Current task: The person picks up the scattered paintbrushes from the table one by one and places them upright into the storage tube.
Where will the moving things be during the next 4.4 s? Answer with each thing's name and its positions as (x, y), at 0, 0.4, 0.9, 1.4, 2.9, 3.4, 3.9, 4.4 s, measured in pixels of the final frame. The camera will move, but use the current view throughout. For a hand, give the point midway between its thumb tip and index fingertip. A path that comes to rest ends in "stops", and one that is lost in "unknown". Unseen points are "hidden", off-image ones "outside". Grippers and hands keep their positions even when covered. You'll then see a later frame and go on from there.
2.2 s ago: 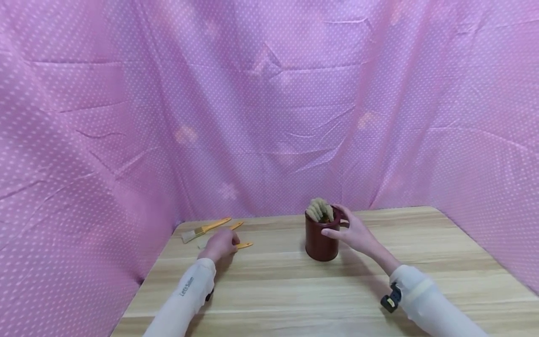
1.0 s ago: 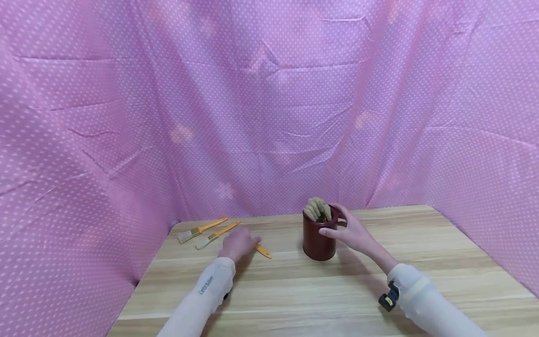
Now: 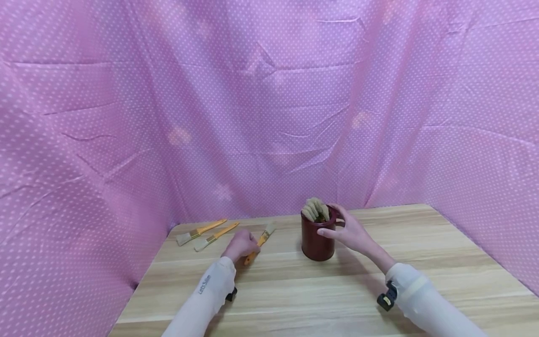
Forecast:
yellow-handled paintbrush: (260, 243) (264, 234) (279, 205) (302, 192) hidden hidden hidden hidden
yellow-handled paintbrush: (216, 237) (216, 237) (216, 237) (216, 237) (216, 237) (215, 237) (230, 231) (244, 236)
left hand: (253, 250) (258, 240) (276, 216) (300, 201) (256, 210) (242, 227) (254, 232) (246, 236)

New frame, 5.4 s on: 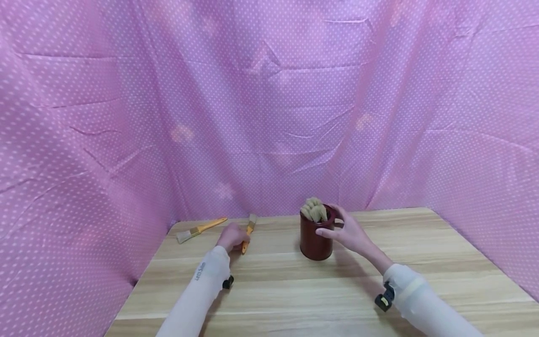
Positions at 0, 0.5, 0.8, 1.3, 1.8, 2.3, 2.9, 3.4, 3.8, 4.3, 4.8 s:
yellow-handled paintbrush: (248, 233) (258, 220) (276, 203) (307, 176) (321, 181) (324, 193) hidden hidden hidden hidden hidden
wide yellow-handled paintbrush: (201, 228) (201, 228) (201, 228) (201, 228) (201, 228) (201, 228) (201, 228) (201, 228) (200, 229) (215, 227) (230, 235)
left hand: (243, 241) (255, 228) (274, 215) (305, 188) (316, 189) (316, 196) (281, 197) (234, 218) (227, 225) (238, 226) (230, 232)

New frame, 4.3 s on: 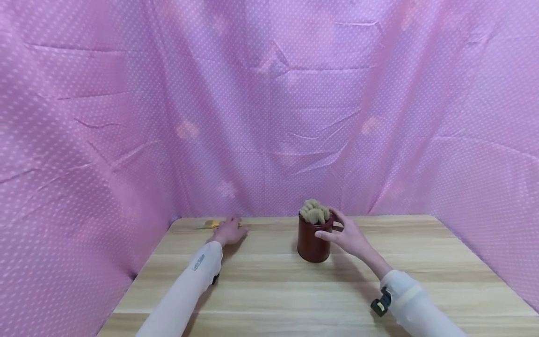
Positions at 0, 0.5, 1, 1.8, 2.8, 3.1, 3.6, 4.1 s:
wide yellow-handled paintbrush: (217, 224) (231, 232) (233, 236) (247, 226) (311, 193) (314, 195) (318, 209) (318, 217)
left hand: (240, 224) (232, 230) (228, 238) (242, 233) (307, 201) (310, 202) (311, 211) (304, 210)

